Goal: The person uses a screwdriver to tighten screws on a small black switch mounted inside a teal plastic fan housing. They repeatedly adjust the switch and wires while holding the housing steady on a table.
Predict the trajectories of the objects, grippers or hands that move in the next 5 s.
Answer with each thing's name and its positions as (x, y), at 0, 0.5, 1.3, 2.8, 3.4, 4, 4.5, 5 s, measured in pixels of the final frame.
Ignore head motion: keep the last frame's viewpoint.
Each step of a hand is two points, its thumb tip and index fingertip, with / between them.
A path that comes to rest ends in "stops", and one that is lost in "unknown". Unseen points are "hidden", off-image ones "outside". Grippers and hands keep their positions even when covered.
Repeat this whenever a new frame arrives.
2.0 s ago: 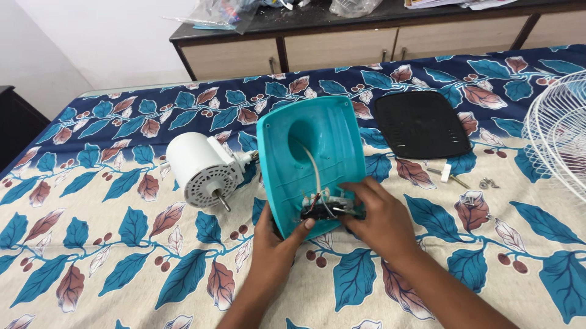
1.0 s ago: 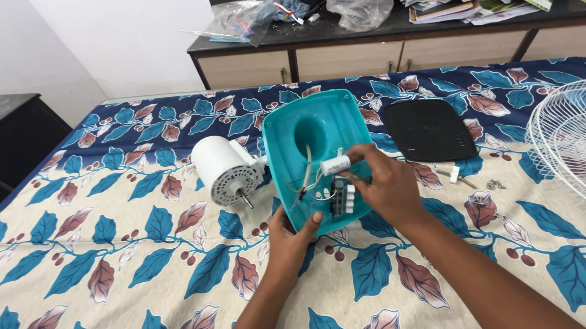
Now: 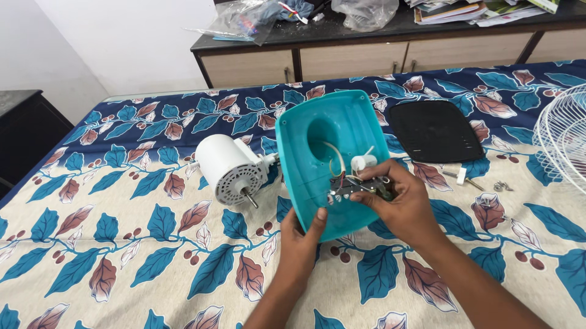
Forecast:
small black switch: (363, 186) (351, 198) (340, 203) (341, 202) (336, 196) stops
white cylindrical capacitor: (363, 164) (360, 174) (360, 187) (360, 186) (368, 178) (368, 176) (318, 147) (313, 145)
green-handled screwdriver: (380, 191) (376, 197) (366, 219) (361, 217) (386, 211) (376, 192) (345, 153) (385, 205)
left hand: (323, 210)/(323, 205) (313, 208)/(319, 201) (313, 204)/(317, 204) (322, 207)/(316, 200) (313, 203)/(308, 196) stops
right hand: (350, 198)/(362, 180) (358, 208)/(363, 188) (350, 218)/(352, 197) (353, 213)/(351, 195) (359, 204)/(369, 190) (377, 189)/(373, 169) (335, 153)/(318, 132) (362, 204)/(365, 183)

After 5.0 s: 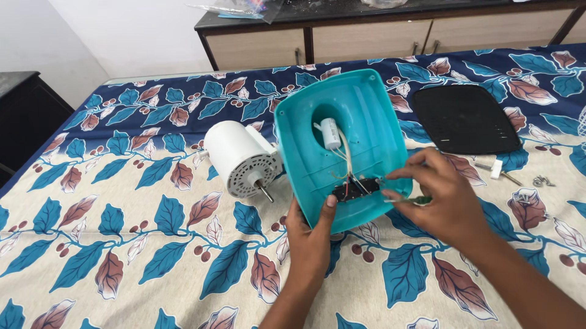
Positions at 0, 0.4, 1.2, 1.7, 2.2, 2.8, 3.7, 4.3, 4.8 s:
green-handled screwdriver: (411, 200) (406, 189) (403, 204) (405, 205) (410, 205) (408, 206) (577, 212) (572, 220) (545, 232)
left hand: (331, 197)/(326, 187) (333, 198)/(327, 191) (336, 200)/(330, 190) (335, 199)/(328, 189) (345, 205)/(328, 189) stops
right hand: (385, 198)/(388, 176) (385, 192)/(389, 181) (388, 188)/(390, 175) (385, 190)/(388, 177) (385, 190)/(386, 178) (388, 191)/(387, 177) (551, 230)/(554, 204) (557, 227)/(550, 223) (505, 232)/(505, 223)

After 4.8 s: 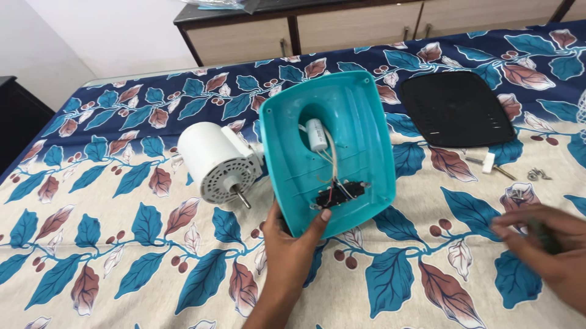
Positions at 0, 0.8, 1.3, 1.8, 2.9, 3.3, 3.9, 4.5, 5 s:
green-handled screwdriver: (538, 230) (408, 199) (405, 199) (406, 199) (407, 198) (405, 196) (401, 197) stops
small metal screw: hidden (381, 181) (373, 185) (374, 182) (369, 187) stops
right hand: (497, 231)/(497, 221) (386, 192)/(383, 179) (381, 196)/(377, 182) (382, 191)/(377, 177) (375, 198)/(376, 186) stops

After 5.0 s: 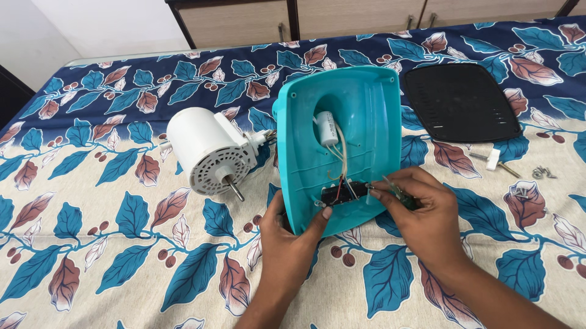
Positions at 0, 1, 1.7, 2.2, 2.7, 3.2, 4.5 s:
green-handled screwdriver: (402, 195) (420, 179) (417, 216) (423, 215) (418, 213) (414, 213) (419, 196)
right hand: (377, 196)/(374, 183) (408, 187)/(411, 180) (412, 224)/(409, 207) (416, 219)/(410, 204) (414, 218)/(405, 201) (407, 222)/(418, 210) (445, 204)/(440, 196)

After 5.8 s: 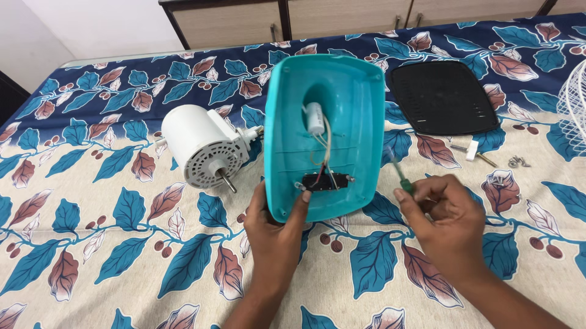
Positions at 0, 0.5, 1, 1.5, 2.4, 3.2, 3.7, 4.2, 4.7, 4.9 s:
green-handled screwdriver: (403, 180) (393, 202) (382, 198) (371, 193) (368, 195) (387, 203) (389, 205) (386, 205) (377, 199) (388, 196)
right hand: (401, 196)/(412, 190) (387, 207)/(385, 192) (383, 208)/(377, 193) (377, 205)/(374, 193) (372, 204)/(381, 200) (382, 210)/(380, 196) (381, 211)/(380, 197) (378, 209)/(379, 196) (376, 206)/(377, 199) (379, 205)/(385, 193)

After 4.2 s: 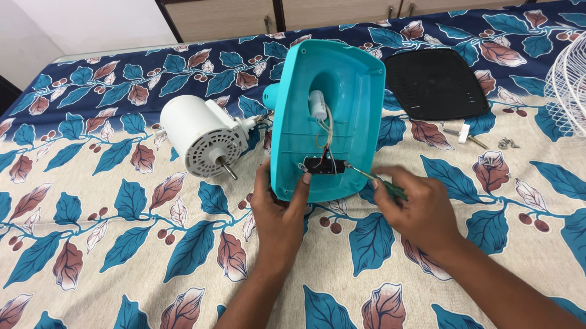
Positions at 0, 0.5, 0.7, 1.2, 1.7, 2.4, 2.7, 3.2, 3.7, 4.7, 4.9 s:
green-handled screwdriver: (383, 184) (375, 178) (385, 174) (383, 179) (380, 175) (372, 180) (365, 175) (366, 177) stops

